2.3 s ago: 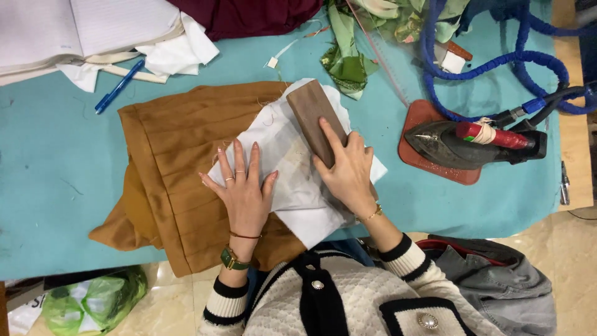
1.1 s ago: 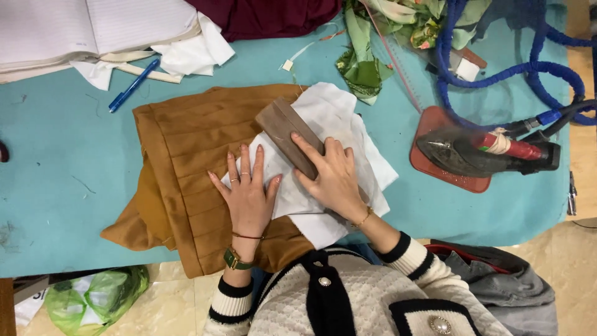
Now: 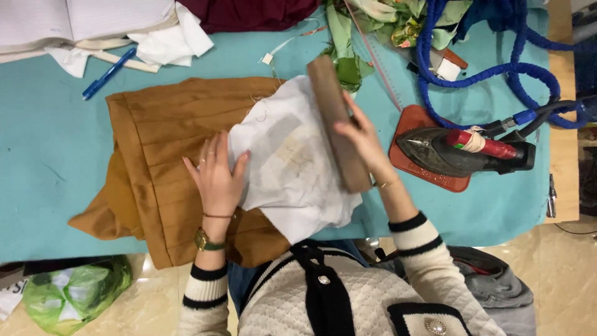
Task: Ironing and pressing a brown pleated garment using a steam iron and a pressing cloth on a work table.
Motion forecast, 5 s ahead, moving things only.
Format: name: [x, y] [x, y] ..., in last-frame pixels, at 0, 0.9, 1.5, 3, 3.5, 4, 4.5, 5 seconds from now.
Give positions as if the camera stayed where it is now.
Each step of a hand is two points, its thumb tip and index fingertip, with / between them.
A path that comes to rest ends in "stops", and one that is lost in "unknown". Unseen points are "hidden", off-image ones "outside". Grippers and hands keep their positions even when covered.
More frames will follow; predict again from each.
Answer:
brown pleated skirt: [177, 159] [177, 159] [224, 172] [226, 168] [220, 155] [220, 159] [212, 142] [204, 123]
white pressing cloth: [291, 159] [201, 68] [1, 97] stops
wooden clapper block: [338, 126] [354, 97] stops
dark olive pressing pad: hidden [332, 143] [332, 143] [332, 143] [332, 143] [332, 143] [314, 202] [308, 168]
left hand: [249, 156]/[224, 133] [82, 57]/[93, 47] [157, 177]/[116, 161] [126, 199]/[135, 206] [119, 162]/[121, 167] [117, 206]/[120, 218] unknown
right hand: [330, 124]/[344, 87] [373, 124]/[381, 98] [303, 152]/[298, 124] [336, 168]/[336, 169] [330, 160]/[331, 154] [337, 195]/[341, 181] [316, 185]/[304, 181] [314, 153]/[295, 159]

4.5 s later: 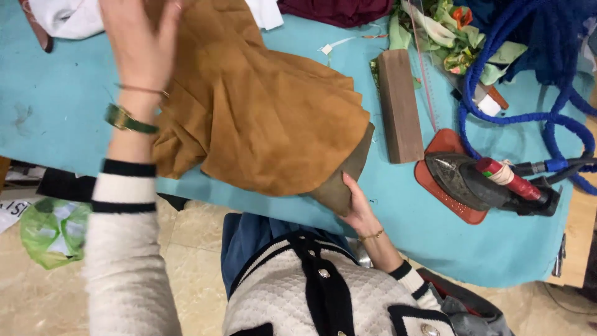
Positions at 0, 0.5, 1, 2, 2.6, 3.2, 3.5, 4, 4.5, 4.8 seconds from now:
brown pleated skirt: [257, 109] [255, 89] [220, 59] [227, 136] [276, 136] [264, 140] [264, 138] [265, 130] [262, 128] [258, 118]
dark olive pressing pad: [343, 182] [345, 152] [330, 140] [399, 86] stops
right hand: [343, 173]/[330, 169] [352, 140]/[330, 144] [354, 139]/[335, 141] [364, 107]/[363, 110] [383, 158]/[403, 137] [352, 238]/[355, 207] [375, 152]/[386, 137] [365, 117]/[366, 115] [368, 112]/[375, 108] [347, 188]/[359, 183]

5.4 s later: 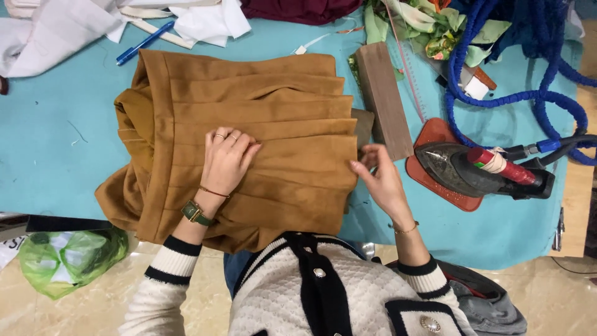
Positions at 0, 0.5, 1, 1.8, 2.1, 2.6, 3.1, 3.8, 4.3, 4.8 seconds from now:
left hand: [259, 146]/[252, 145] [259, 144]/[246, 137] [283, 175]/[278, 170] [310, 159]/[309, 154] [311, 155]/[305, 141] [336, 191]/[341, 155] [239, 148]/[225, 116] [318, 152]/[320, 126] [323, 173]/[314, 140] [331, 150]/[328, 121]
right hand: [352, 164]/[362, 151] [342, 126]/[349, 119] [341, 191]/[350, 172] [347, 152]/[351, 153] [348, 142]/[354, 134] [359, 145]/[357, 122] [346, 155]/[348, 129] [342, 135]/[336, 113] [345, 133]/[344, 109] [346, 144]/[347, 115]

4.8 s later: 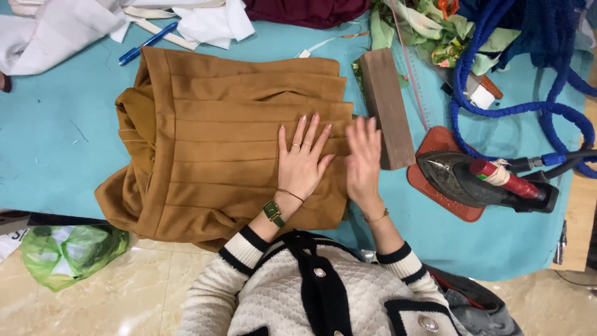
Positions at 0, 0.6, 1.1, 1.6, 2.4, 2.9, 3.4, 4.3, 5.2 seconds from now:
white pressing cloth: [58, 34] [58, 34] [55, 24] outside [282, 108] [291, 112] [279, 125] [282, 174] [290, 171]
left hand: [333, 155]/[331, 125] [233, 62]/[217, 41] [78, 44]/[51, 1] outside [215, 114]/[219, 114] [278, 125]/[271, 140] [312, 149]/[302, 163] [346, 200]/[350, 167] [356, 179]/[353, 144]
right hand: [349, 150]/[351, 122] [349, 152]/[351, 124] [363, 159]/[372, 125] [376, 164]/[389, 127] [361, 70]/[363, 72] [369, 158]/[377, 148] [345, 158]/[363, 151] [362, 152]/[355, 149] [359, 139]/[367, 136]

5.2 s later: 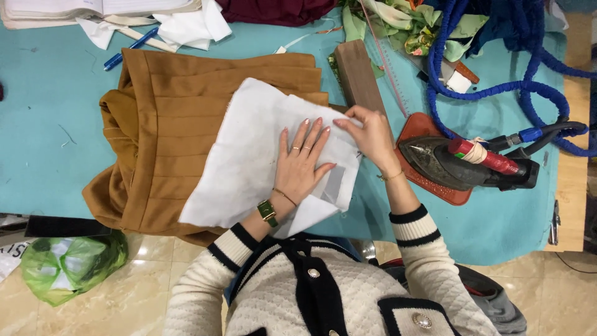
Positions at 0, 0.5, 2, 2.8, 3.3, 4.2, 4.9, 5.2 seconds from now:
steam iron with red handle: [467, 163] [467, 163] [328, 140] [378, 147] [305, 134] [364, 142] [326, 140] [378, 142]
left hand: [336, 163]/[329, 128] [328, 142]/[332, 117] [220, 172]/[201, 156] [269, 173]/[251, 148] [244, 172]/[221, 151] [232, 173]/[210, 156] [224, 181]/[202, 164] [232, 174]/[206, 156]
right hand: [335, 124]/[343, 121] [314, 157]/[318, 124] [308, 153]/[325, 131] [361, 148]/[382, 130] [281, 141]/[301, 117] [347, 141]/[367, 122] [305, 161]/[318, 133] [356, 150]/[375, 129]

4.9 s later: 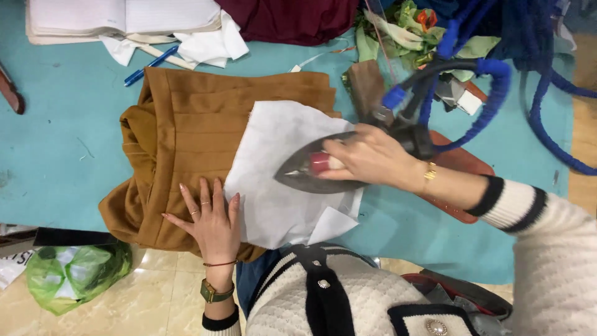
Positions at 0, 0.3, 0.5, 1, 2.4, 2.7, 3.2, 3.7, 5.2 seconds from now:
wooden clapper block: [368, 91] [368, 91] [368, 91] [368, 91] [368, 91] [368, 91] [368, 91] [382, 115] [333, 146]
steam iron with red handle: [343, 161] [394, 163] [387, 153] [337, 149] [462, 188] [483, 188] [468, 188] [468, 193] [468, 193]
left hand: [239, 197]/[217, 180] [247, 191]/[222, 172] [256, 193]/[232, 172] [263, 195]/[239, 172] [328, 202]/[320, 169] [316, 199]/[305, 167] [304, 199]/[289, 168] [296, 169]/[284, 140] [295, 162]/[285, 133]
right hand: [322, 180]/[334, 153] [371, 170]/[390, 149] [364, 158]/[382, 136] [307, 170]/[318, 142] [465, 167]/[470, 166] [491, 163]/[496, 173] [469, 165]/[475, 169] [368, 135]/[378, 104] [328, 157]/[348, 125]

